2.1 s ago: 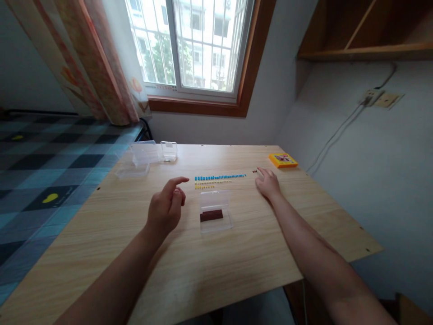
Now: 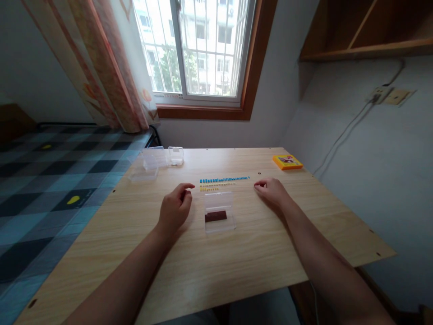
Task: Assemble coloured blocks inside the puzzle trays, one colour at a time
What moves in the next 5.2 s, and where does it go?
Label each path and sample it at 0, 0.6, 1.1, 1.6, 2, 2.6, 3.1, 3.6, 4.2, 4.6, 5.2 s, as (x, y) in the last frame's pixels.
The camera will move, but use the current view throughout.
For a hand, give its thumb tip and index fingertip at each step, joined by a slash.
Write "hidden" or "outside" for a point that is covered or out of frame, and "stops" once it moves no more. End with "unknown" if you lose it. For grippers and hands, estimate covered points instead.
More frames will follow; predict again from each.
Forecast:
small dark brown block: (255, 187) (223, 225) (224, 226) (227, 226) (227, 227) (227, 227) (228, 215) (228, 215) (228, 214) (227, 215) hidden
left hand: (189, 193)/(194, 188) (207, 204)/(208, 196) (206, 204)/(207, 198) (208, 212)/(208, 214) (208, 213)/(208, 215) (208, 213)/(208, 215) (207, 214)/(209, 216) (207, 214)/(210, 216) (208, 214)/(209, 217) (209, 214)/(209, 216) (194, 193)/(202, 190)
right hand: (256, 187)/(254, 187) (229, 224)/(222, 229) (235, 224)/(224, 229) (233, 223)/(226, 229) (230, 225)/(226, 229) (232, 226)/(230, 232) (233, 216)/(233, 222) (232, 216)/(232, 221) (233, 215)/(233, 220) (246, 199)/(245, 206) (266, 178)/(266, 171)

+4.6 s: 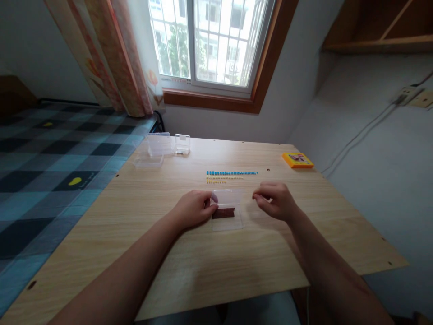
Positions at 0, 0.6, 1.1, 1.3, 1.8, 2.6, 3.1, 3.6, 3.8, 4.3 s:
small dark brown block: (268, 171) (268, 171) (268, 170) (269, 172) (269, 176) (238, 221) (234, 228) (229, 227) stops
left hand: (215, 207)/(214, 209) (202, 185)/(209, 182) (196, 186)/(204, 178) (196, 185)/(203, 176) (196, 186)/(202, 176) (213, 192)/(214, 189) (216, 199)/(216, 197) (214, 204)/(216, 209) stops
right hand: (257, 195)/(255, 202) (274, 175)/(274, 167) (268, 174)/(269, 167) (270, 175)/(267, 170) (270, 176)/(269, 176) (243, 221)/(237, 226) (245, 222)/(232, 228) (245, 225)/(229, 230) (245, 224)/(228, 230) (247, 224)/(232, 230)

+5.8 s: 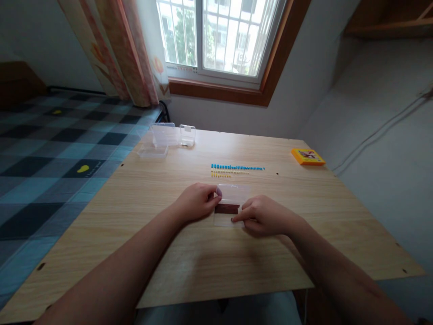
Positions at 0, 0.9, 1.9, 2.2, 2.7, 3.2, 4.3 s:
small dark brown block: (232, 221) (228, 219) (231, 220) (231, 221) (240, 216) (239, 209) (240, 208)
right hand: (248, 221)/(233, 226) (235, 218)/(231, 225) (240, 221)/(237, 229) (240, 223)/(235, 230) (249, 218)/(244, 225) (245, 211)/(241, 215) (247, 211)/(241, 215)

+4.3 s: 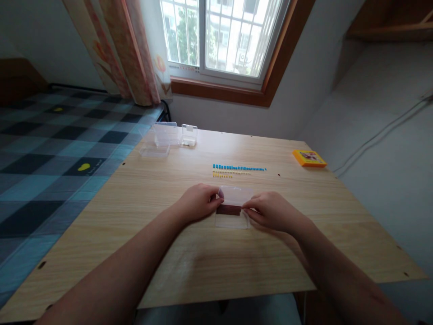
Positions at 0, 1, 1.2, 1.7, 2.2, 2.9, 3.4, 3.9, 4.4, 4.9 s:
small dark brown block: (279, 175) (278, 173) (276, 175) (239, 218) (237, 220) (242, 218) (242, 205) stops
left hand: (219, 201)/(220, 205) (203, 179)/(211, 177) (202, 181)/(208, 186) (211, 176)/(215, 172) (215, 180)/(216, 182) (222, 204)/(220, 205) stops
right hand: (248, 211)/(243, 215) (279, 174)/(277, 174) (277, 175)/(275, 176) (245, 218)/(239, 223) (247, 218)/(238, 222) (251, 220)/(243, 225) (250, 209)/(244, 212) stops

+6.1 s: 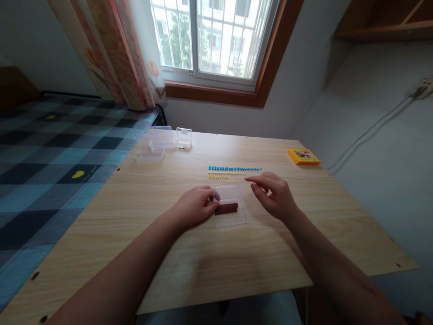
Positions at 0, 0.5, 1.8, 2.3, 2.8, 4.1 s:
clear plastic hinged box: (229, 207) (231, 208) (226, 210) (226, 209) (226, 209) (251, 227)
left hand: (217, 203)/(216, 207) (218, 203)/(216, 206) (219, 224)/(225, 202) (221, 224)/(226, 202) (220, 223)/(226, 201) (239, 243)/(244, 215)
right hand: (251, 188)/(243, 182) (238, 187)/(232, 190) (231, 225)/(226, 201) (230, 226)/(223, 197) (229, 225)/(222, 198) (271, 240)/(237, 188)

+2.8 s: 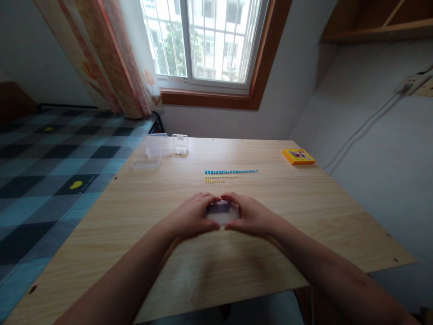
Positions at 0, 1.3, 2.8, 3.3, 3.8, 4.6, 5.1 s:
clear plastic hinged box: (223, 213) (247, 229) (297, 193) (315, 208) (316, 191) (306, 149) (303, 150)
left hand: (218, 227)/(223, 205) (236, 246)/(241, 218) (208, 185)/(212, 183) (208, 184)/(210, 181) (208, 186)/(211, 181) (207, 188)/(209, 184) (207, 188)/(209, 185)
right hand: (227, 229)/(218, 202) (267, 241)/(232, 192) (302, 200)/(312, 193) (315, 217)/(320, 193) (311, 195)/(326, 177) (300, 152)/(316, 144) (296, 153)/(312, 143)

